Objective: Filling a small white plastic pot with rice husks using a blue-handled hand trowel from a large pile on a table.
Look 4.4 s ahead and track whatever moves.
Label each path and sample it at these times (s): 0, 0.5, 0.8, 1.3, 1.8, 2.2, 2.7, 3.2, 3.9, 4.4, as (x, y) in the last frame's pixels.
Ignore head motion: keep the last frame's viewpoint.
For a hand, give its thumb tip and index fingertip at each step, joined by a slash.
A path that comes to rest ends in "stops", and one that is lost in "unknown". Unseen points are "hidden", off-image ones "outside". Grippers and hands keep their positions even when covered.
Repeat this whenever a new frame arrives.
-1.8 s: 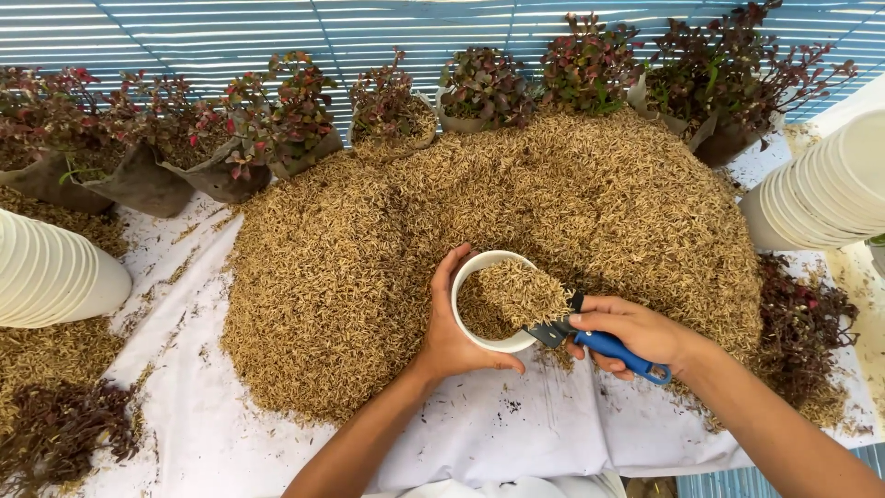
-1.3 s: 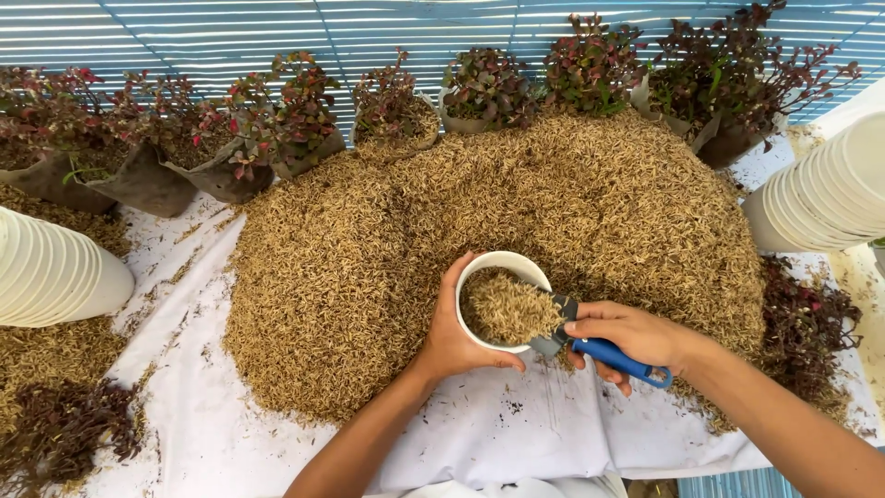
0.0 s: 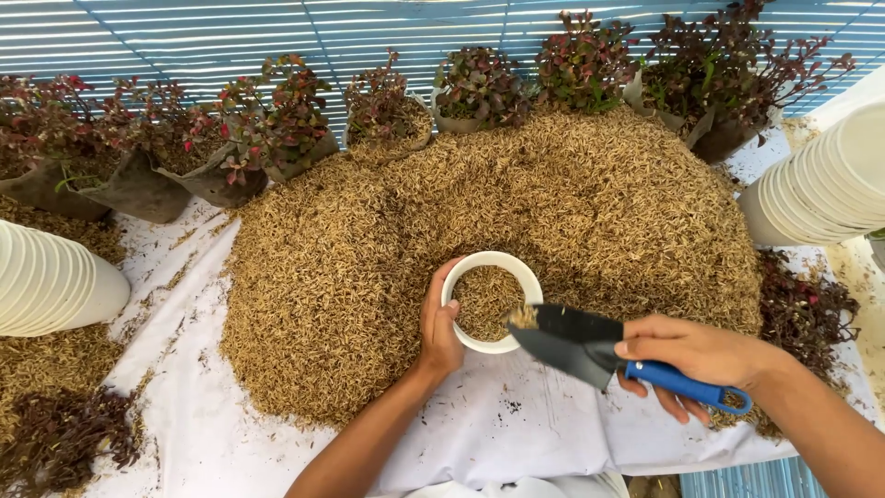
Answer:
blue-handled hand trowel: (622, 362) (566, 248) (515, 260) (532, 260) (541, 272) (518, 301) (503, 269) (529, 277) (528, 289) (505, 275)
right hand: (614, 353)/(633, 383) (557, 269)/(537, 275) (498, 278)/(505, 285) (495, 264)/(496, 258) (517, 291)/(518, 268) (494, 318)/(490, 304) (473, 289)/(473, 276) (500, 287)/(497, 266) (513, 304)/(514, 276) (487, 288)/(487, 271)

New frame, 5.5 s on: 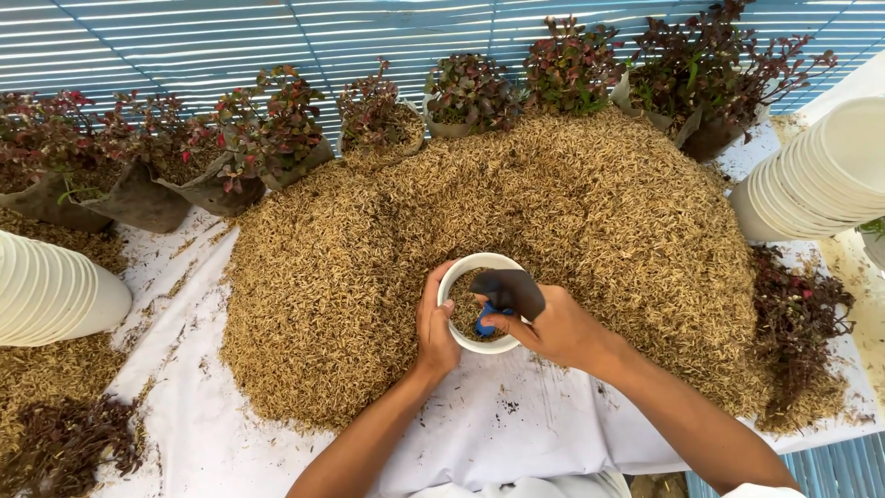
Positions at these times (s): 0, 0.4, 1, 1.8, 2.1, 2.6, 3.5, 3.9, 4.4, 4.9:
blue-handled hand trowel: (503, 297) (539, 293) (521, 292) (523, 267) (500, 268) (497, 295) (573, 329) (543, 318) (546, 299) (558, 275)
right hand: (488, 324)/(489, 299) (513, 315)/(519, 309) (510, 311)/(508, 296) (500, 277)/(497, 255) (477, 278)/(471, 260) (476, 318)/(474, 293) (571, 341)/(559, 358) (529, 308)/(536, 329) (534, 286)/(538, 306) (553, 276)/(543, 299)

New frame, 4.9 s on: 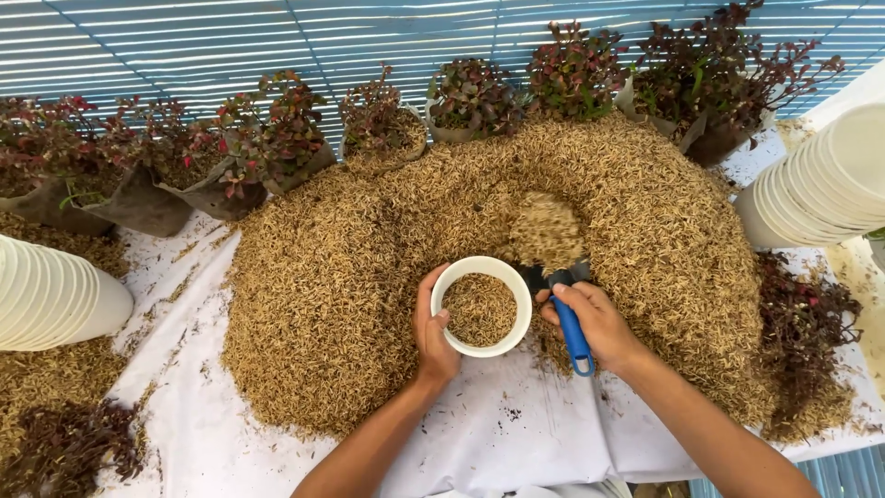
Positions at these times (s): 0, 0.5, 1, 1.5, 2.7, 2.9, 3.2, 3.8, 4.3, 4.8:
blue-handled hand trowel: (560, 282) (551, 326) (543, 347) (556, 361) (585, 331) (553, 257) (500, 258) (544, 252) (525, 264) (491, 290)
left hand: (449, 318)/(447, 269) (444, 315)/(447, 270) (447, 316)/(449, 272) (446, 315)/(448, 270) (447, 317)/(448, 272) (444, 313)/(448, 272) (440, 312)/(448, 271) (443, 313)/(448, 272) (434, 302)/(450, 268) (433, 301)/(451, 266)
right hand: (554, 283)/(545, 306) (551, 324)/(544, 356) (530, 344)/(554, 371) (543, 356)/(572, 384) (577, 328)/(582, 376) (526, 280)/(515, 283) (475, 285)/(500, 302) (498, 277)/(544, 305) (491, 277)/(490, 257) (456, 304)/(454, 297)

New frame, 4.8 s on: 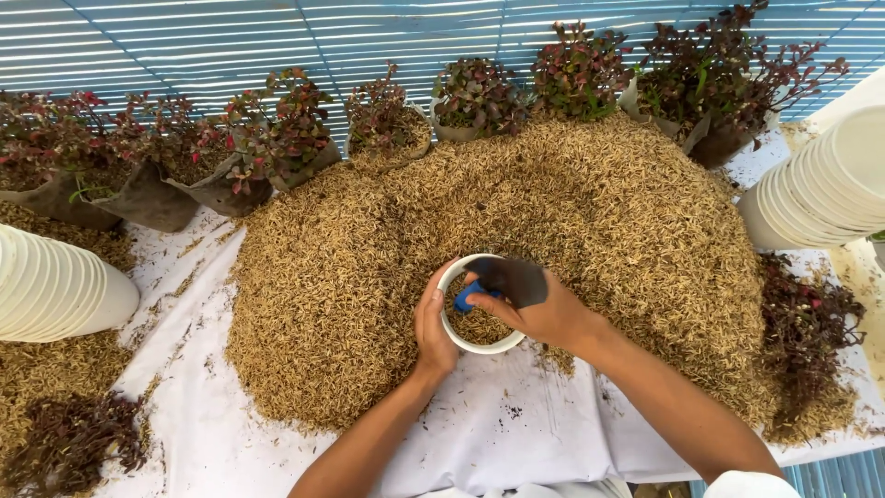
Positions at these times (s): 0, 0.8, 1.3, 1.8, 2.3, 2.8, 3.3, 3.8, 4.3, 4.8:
blue-handled hand trowel: (498, 285) (502, 302) (497, 277) (521, 274) (523, 278) (534, 294) (509, 306) (498, 280) (499, 263) (506, 273)
right hand: (463, 298)/(461, 291) (473, 315)/(466, 301) (469, 296)/(468, 288) (500, 281)/(500, 268) (507, 288)/(506, 272) (512, 314)/(519, 299) (487, 330)/(490, 316) (478, 296)/(480, 291) (479, 281)/(485, 276) (482, 278)/(475, 258)

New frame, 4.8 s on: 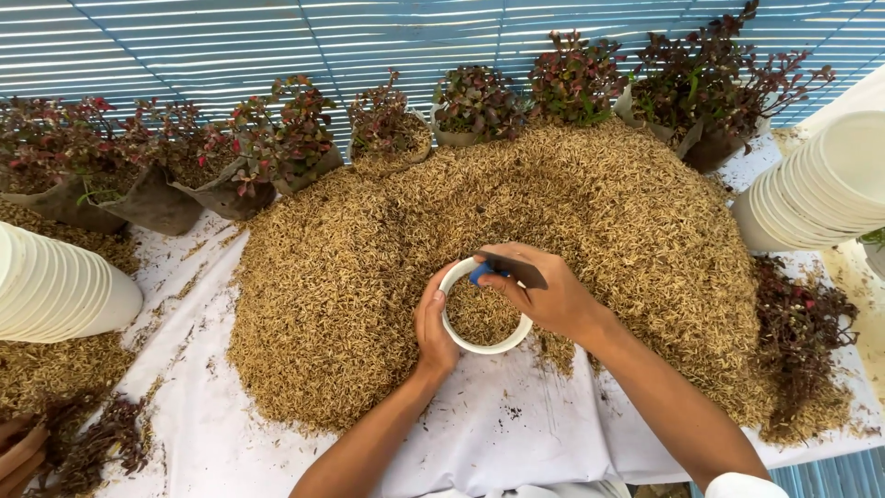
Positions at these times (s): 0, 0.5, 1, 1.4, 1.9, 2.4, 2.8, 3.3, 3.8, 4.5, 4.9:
blue-handled hand trowel: (505, 271) (529, 283) (529, 289) (504, 281) (529, 292) (526, 294) (504, 314) (588, 229) (564, 382) (555, 308) (565, 289)
left hand: (440, 297)/(457, 267) (439, 297)/(456, 267) (439, 298)/(456, 267) (440, 298)/(457, 268) (440, 298)/(457, 268) (440, 297)/(458, 267) (441, 296)/(459, 268) (458, 315)/(461, 267) (451, 308)/(455, 265) stops
right hand: (481, 276)/(475, 257) (515, 289)/(508, 266) (511, 293)/(501, 273) (484, 293)/(484, 292) (516, 302)/(510, 287) (512, 307)/(512, 302) (485, 327)/(477, 318) (553, 245)/(545, 272) (557, 377)/(548, 402) (547, 300)/(545, 339) (562, 279)/(551, 315)

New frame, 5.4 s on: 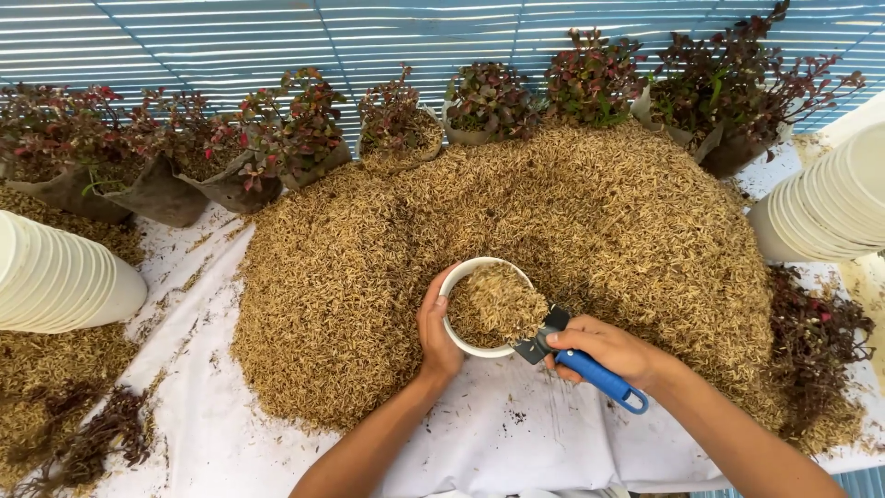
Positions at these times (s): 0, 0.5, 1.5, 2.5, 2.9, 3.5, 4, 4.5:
blue-handled hand trowel: (550, 340) (554, 350) (591, 365) (519, 253) (498, 261) (525, 242) (512, 271) (544, 261)
right hand: (545, 337)/(551, 368) (547, 346)/(557, 380) (578, 358)/(593, 397) (509, 272)/(523, 301) (463, 287)/(502, 304) (493, 248)/(510, 272) (472, 289)/(494, 299) (511, 266)/(507, 262)

